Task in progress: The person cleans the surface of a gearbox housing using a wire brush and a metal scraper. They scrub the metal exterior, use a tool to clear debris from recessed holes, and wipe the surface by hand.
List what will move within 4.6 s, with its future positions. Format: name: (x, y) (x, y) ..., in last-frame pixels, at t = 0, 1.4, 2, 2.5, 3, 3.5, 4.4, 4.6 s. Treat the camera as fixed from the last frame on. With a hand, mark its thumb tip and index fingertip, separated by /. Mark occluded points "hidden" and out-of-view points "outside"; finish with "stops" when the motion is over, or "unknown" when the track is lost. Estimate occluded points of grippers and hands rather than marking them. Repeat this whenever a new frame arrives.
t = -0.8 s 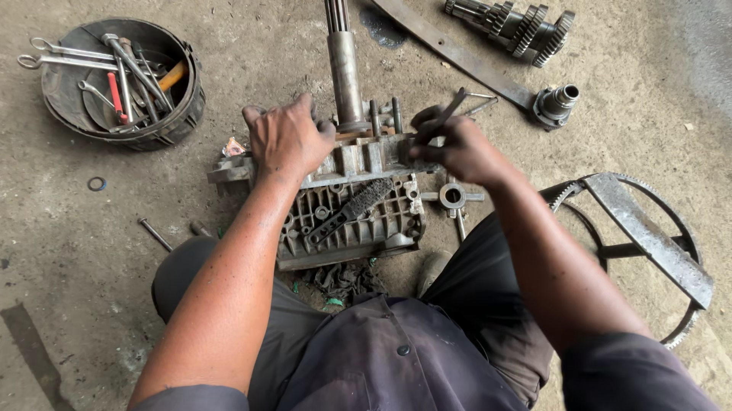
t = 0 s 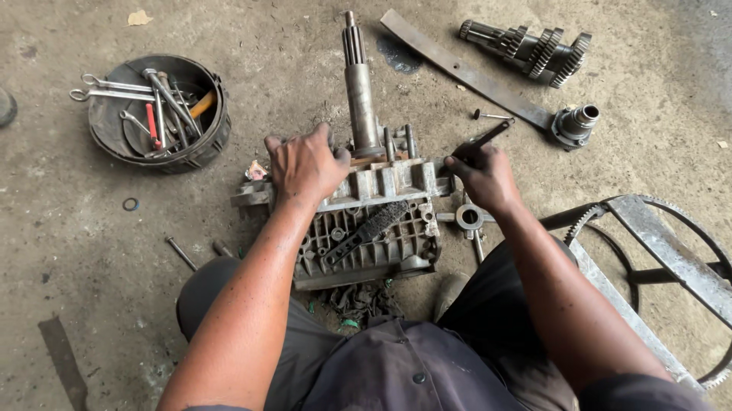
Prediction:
flat dark metal scraper: (478, 142) (476, 146) (475, 144) (469, 181) (473, 165) (473, 153) (486, 143) (481, 142)

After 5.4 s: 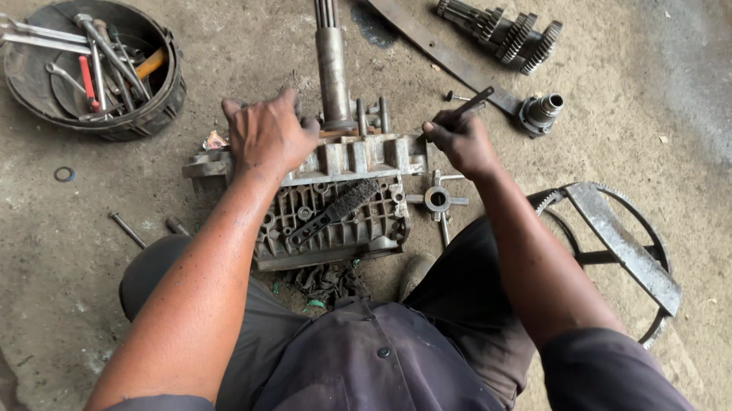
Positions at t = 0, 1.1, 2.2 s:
flat dark metal scraper: (460, 112) (461, 128) (472, 147)
left hand: (309, 123)/(292, 118) (309, 123)/(293, 118) (308, 114)/(291, 101)
right hand: (422, 136)/(418, 145) (430, 133)/(428, 138) (438, 143)/(438, 155)

